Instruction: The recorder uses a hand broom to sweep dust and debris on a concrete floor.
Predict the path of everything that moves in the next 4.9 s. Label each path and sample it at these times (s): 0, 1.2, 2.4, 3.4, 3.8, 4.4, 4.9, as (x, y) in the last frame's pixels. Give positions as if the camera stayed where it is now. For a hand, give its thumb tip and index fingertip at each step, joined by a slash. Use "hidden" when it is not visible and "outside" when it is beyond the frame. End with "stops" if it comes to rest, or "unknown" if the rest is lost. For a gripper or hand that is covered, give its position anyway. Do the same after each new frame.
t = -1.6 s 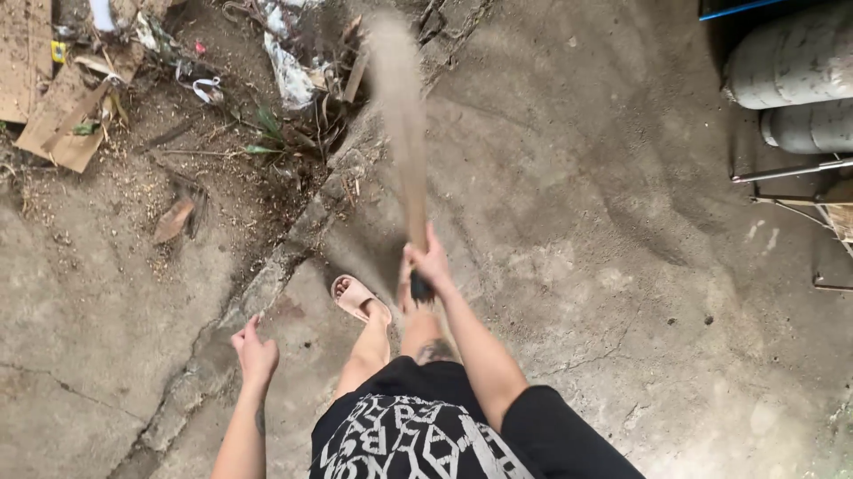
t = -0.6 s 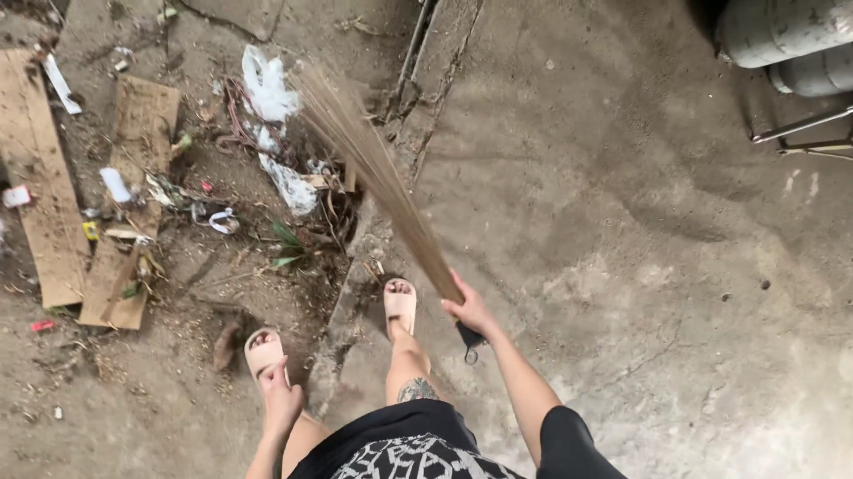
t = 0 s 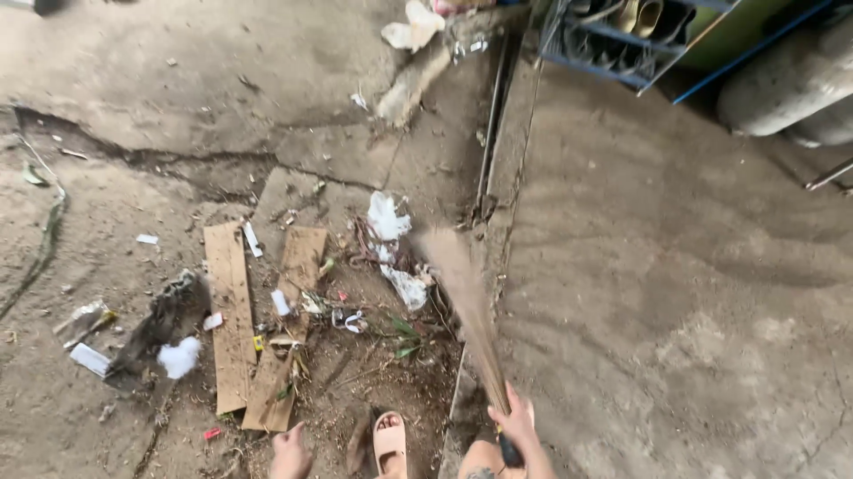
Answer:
stick hand broom: (476, 333) (449, 437) (474, 349) (460, 439) outside outside outside
left hand: (307, 449)/(304, 411) outside outside outside outside outside outside
right hand: (487, 408)/(509, 376) outside (467, 420)/(489, 397) unknown

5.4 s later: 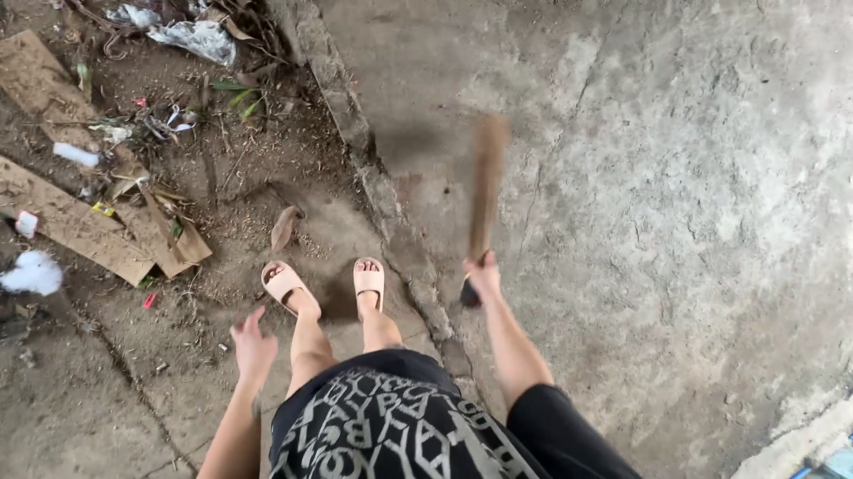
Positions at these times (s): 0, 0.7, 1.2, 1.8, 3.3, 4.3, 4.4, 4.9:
stick hand broom: (484, 206) (364, 232) (363, 268) outside (26, 424) (130, 470) (84, 413) outside
left hand: (267, 334)/(259, 305) (291, 350)/(285, 319) (201, 433)/(184, 413) outside outside outside outside outside
right hand: (465, 260)/(477, 251) (403, 304)/(412, 272) (388, 334)/(399, 305) outside/(196, 478) (98, 432)/(98, 412) (147, 444)/(174, 433) (110, 389)/(141, 379) (22, 448)/(42, 426)

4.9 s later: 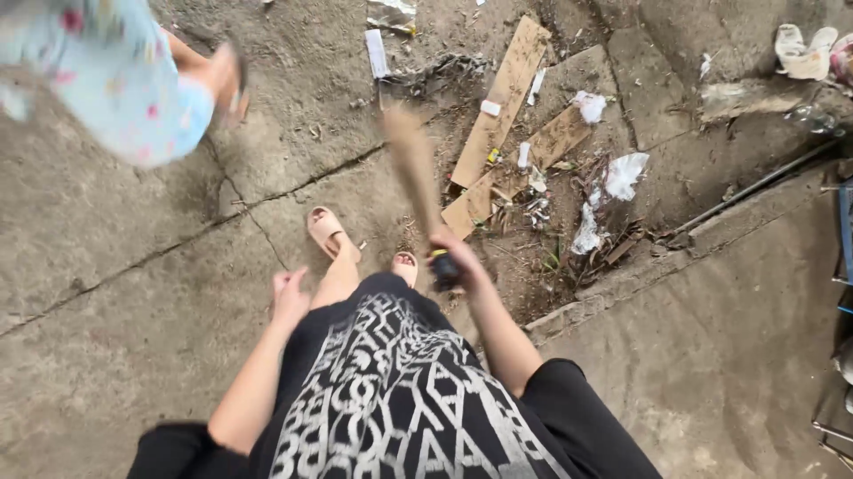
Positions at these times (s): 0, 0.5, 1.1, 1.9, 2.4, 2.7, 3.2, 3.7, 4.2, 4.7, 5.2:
stick hand broom: (420, 190) (407, 120) (200, 41) outside outside outside outside outside outside outside outside
left hand: (300, 292)/(306, 263) (213, 206)/(224, 177) (133, 124)/(137, 93) outside outside outside outside outside outside outside outside
right hand: (433, 239)/(433, 236) (402, 146)/(406, 149) (230, 69)/(235, 75) outside outside outside outside outside outside outside outside

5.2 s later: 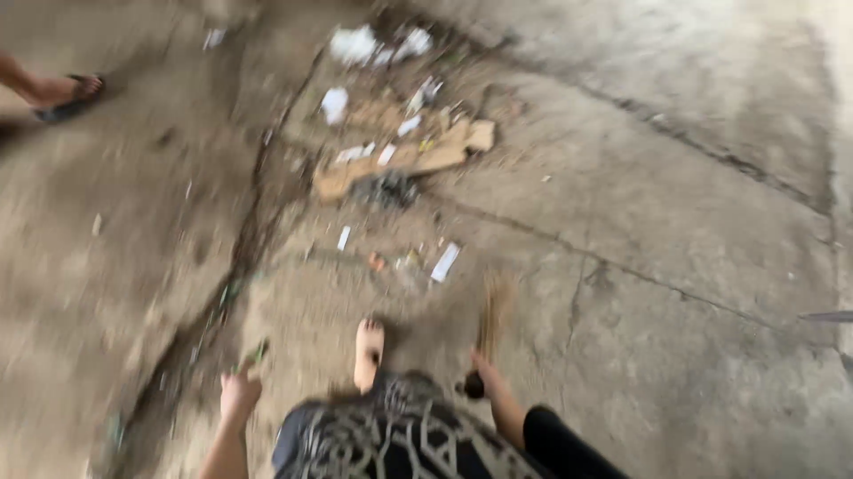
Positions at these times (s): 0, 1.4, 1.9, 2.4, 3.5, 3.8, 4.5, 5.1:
stick hand broom: (489, 330) (441, 296) (490, 299) (385, 254) (467, 252) (452, 239) (515, 242) (581, 195)
white rectangular wrapper: (445, 262) (442, 263) (353, 210) stops
right hand: (475, 350)/(473, 362) (419, 308)/(418, 313) (462, 308)/(473, 307) (389, 288)/(387, 287) (441, 278)/(451, 277) (423, 255)/(424, 257) (493, 263)/(494, 263) (563, 215)/(563, 217)

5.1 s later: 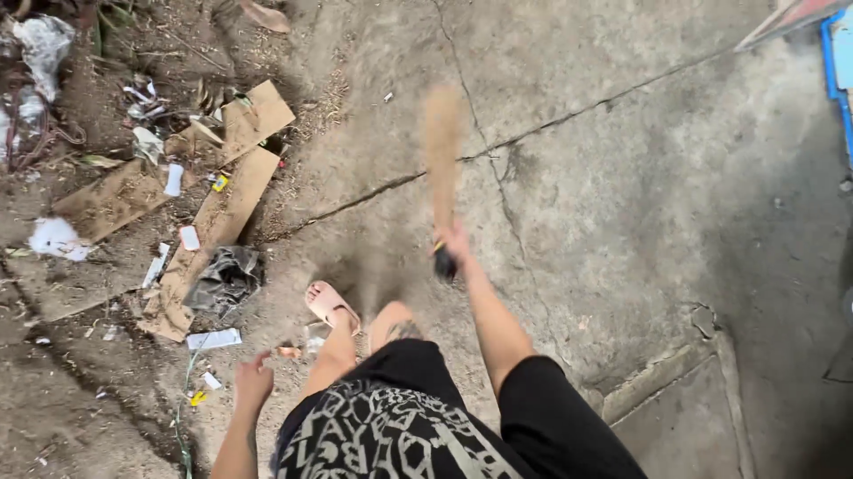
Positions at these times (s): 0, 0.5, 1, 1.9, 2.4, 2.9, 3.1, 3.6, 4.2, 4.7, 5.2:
stick hand broom: (443, 180) (325, 238) (560, 102) (400, 95) (280, 207) (310, 58) (253, 132) (316, 19) outside (129, 44) outside
long cardboard strip: (211, 242) (211, 242) (211, 242) (211, 242) (135, 344) (146, 379) stops
worn cardboard piece: (167, 166) (167, 166) (167, 166) (167, 166) (7, 199) (96, 302) stops
dry brown leaf: (265, 16) (265, 16) (265, 16) (265, 16) (265, 16) (265, 16) (231, 34) (148, 118) stops
left hand: (273, 361)/(276, 341) (291, 309)/(293, 293) (365, 238)/(371, 223) (345, 257)/(339, 249) (304, 294)/(297, 285) (285, 262)/(276, 249) (297, 244)/(285, 235) (299, 172)/(287, 161) (253, 165)/(242, 159) (192, 179)/(177, 177) (212, 120)/(198, 119)
right hand: (437, 230)/(439, 223) (372, 282)/(369, 261) (543, 128)/(545, 127) (406, 147)/(405, 129) (369, 230)/(337, 200) (335, 119)/(335, 117) (335, 147)/(323, 138) (345, 67)/(340, 60) outside (225, 34)/(209, 19) outside

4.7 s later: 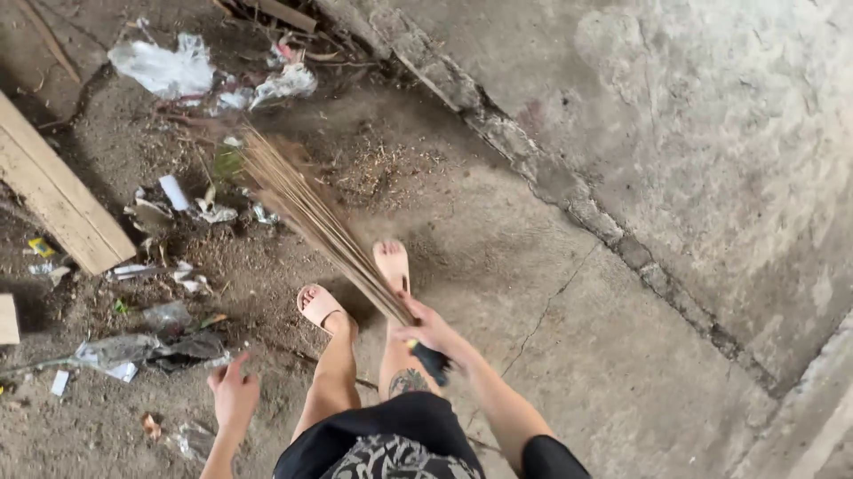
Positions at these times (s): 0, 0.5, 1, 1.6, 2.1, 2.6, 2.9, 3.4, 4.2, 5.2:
stick hand broom: (336, 246) (416, 166) (468, 167) (508, 101) (467, 158) (539, 283) (276, 277) (369, 153) (269, 160) outside
white plastic bag: (163, 67) (163, 67) (163, 67) (163, 67) (163, 67) (163, 67) (163, 67) (163, 67) (72, 89) outside
crumpled whitish plastic wrapper: (284, 84) (284, 84) (284, 84) (284, 84) (284, 84) (284, 84) (284, 84) (284, 84) (71, 173) outside
left hand: (251, 374)/(244, 349) (318, 349)/(311, 326) (332, 332)/(326, 309) (342, 315)/(338, 292) (332, 329)/(327, 307) (289, 358)/(287, 334) (259, 396)/(253, 374) (245, 414)/(238, 396) (228, 385)/(214, 370) (190, 271)/(158, 258)
right hand: (397, 334)/(401, 290) (471, 242)/(469, 211) (488, 243)/(499, 219) (517, 166)/(535, 134) (491, 225)/(489, 202) (509, 308)/(509, 324) (297, 357)/(311, 338) (373, 228)/(395, 196) (339, 204)/(332, 162) (255, 63)/(250, 20)

